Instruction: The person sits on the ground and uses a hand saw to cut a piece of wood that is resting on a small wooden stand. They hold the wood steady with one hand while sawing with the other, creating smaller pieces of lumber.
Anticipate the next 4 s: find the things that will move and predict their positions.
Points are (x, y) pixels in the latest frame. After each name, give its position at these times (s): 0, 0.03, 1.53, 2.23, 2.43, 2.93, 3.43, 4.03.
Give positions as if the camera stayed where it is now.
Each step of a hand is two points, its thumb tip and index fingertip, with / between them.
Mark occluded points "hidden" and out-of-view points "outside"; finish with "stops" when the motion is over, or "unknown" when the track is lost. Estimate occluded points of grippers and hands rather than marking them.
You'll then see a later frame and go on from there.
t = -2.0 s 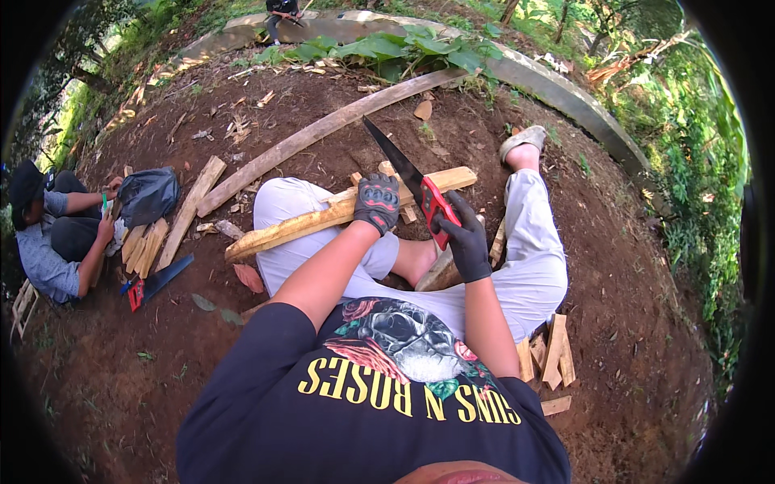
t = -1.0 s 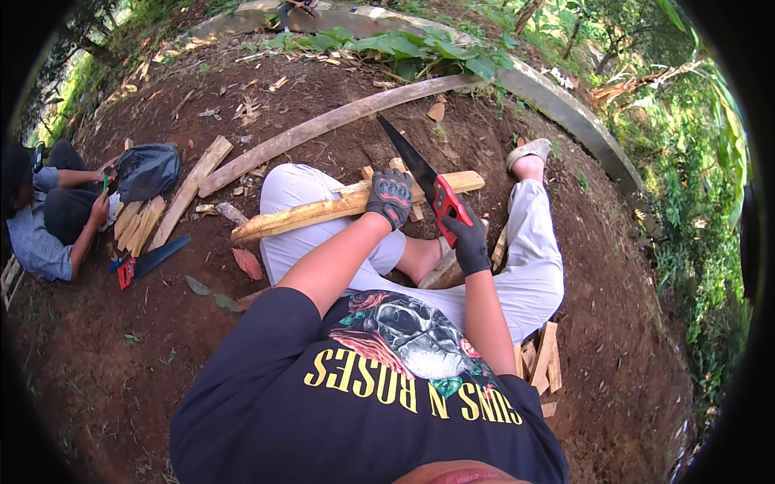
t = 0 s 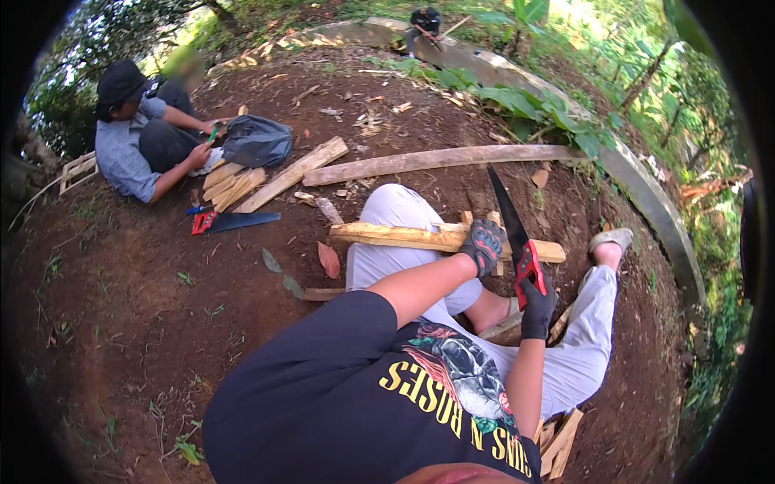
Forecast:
hand saw with red handle: (517, 237) (517, 235) (516, 235) (517, 236) (516, 233) (517, 232) (525, 277) (534, 298)
right hand: (522, 283)/(533, 266) (523, 283)/(534, 266) (525, 279)/(536, 260) (533, 272)/(541, 258) (533, 263)/(538, 247) (534, 265)/(542, 251) (544, 318)/(553, 298) (554, 346)/(562, 325)

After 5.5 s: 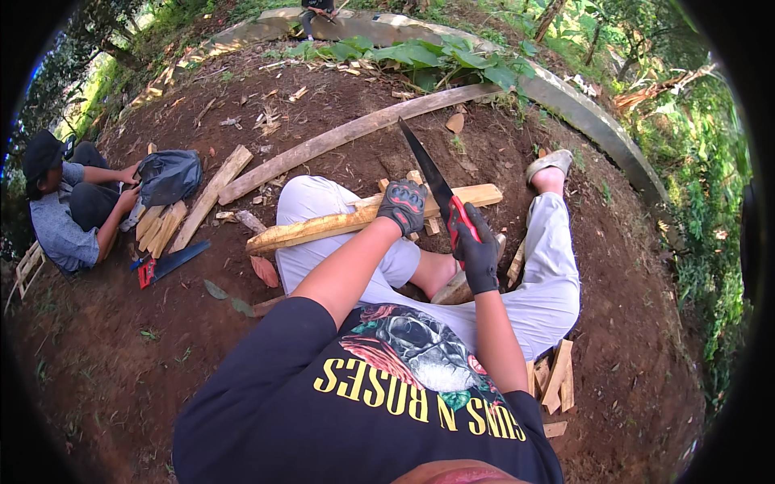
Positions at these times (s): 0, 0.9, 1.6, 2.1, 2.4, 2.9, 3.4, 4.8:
hand saw with red handle: (442, 194) (444, 194) (486, 264) (440, 187) (489, 265) (441, 190) (479, 259) (480, 254)
right hand: (461, 225)/(468, 206) (460, 226)/(469, 208) (518, 313)/(521, 291) (462, 220)/(471, 202) (527, 316)/(529, 292) (461, 219)/(469, 199) (512, 311)/(513, 286) (515, 299)/(517, 277)

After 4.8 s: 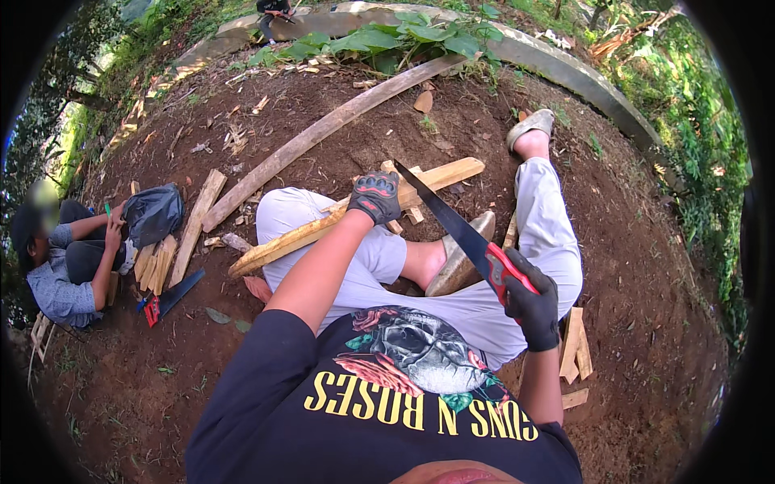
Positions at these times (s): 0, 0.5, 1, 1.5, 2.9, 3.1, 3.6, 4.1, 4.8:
hand saw with red handle: (466, 237) (423, 183) (452, 227) (416, 166) (458, 237) (463, 243) (418, 176) (456, 242) (436, 215)
yellowish wooden board: (354, 212) (354, 208) (355, 213) (355, 211) (349, 194) stops
left hand: (391, 201)/(390, 186) (394, 196)/(392, 180) (397, 202)/(396, 184) (400, 201)/(397, 182) (390, 190)/(380, 171) (391, 191)/(380, 171) (392, 190)/(384, 175) (391, 189)/(386, 178) (388, 180)/(386, 173)
right hand: (510, 281)/(510, 256) (454, 223)/(459, 200) (486, 271)/(489, 247) (440, 201)/(446, 179) (484, 287)/(491, 264) (493, 300)/(499, 275) (436, 202)/(442, 181) (481, 288)/(488, 264) (458, 261)/(468, 233)

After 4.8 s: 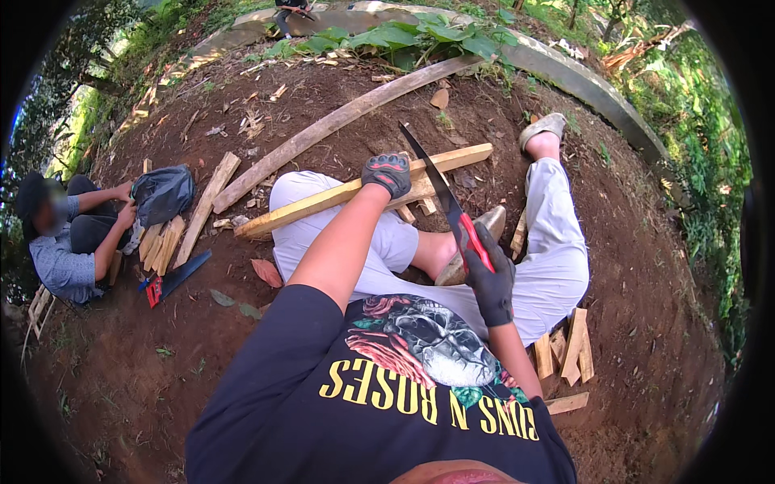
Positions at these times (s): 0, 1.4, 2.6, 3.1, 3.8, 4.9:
hand saw with red handle: (449, 204) (424, 158) (473, 233) (435, 176) (451, 187) (460, 215)
yellowish wooden board: (363, 188) (362, 188) (369, 206) (367, 203) (367, 200) (366, 194)
left hand: (402, 171)/(400, 165) (404, 172)/(402, 167) (408, 203)/(405, 169) (408, 199)/(402, 164) (417, 200)/(401, 178) (417, 194)/(398, 171)
right hand: (470, 251)/(480, 224) (448, 197)/(457, 176) (506, 281)/(508, 257) (461, 211)/(466, 192) (481, 222)/(483, 200) (487, 256)/(491, 231)

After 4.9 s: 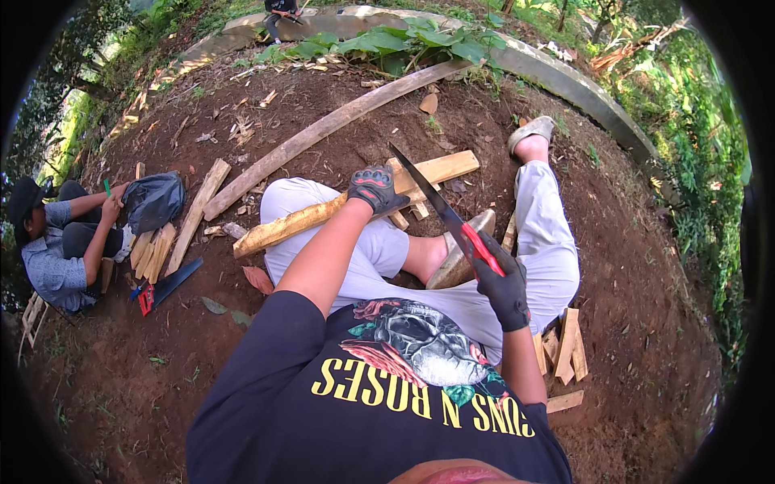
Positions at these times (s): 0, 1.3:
hand saw with red handle: (451, 219) (488, 219)
right hand: (478, 259)/(481, 234) (529, 262)/(526, 236)

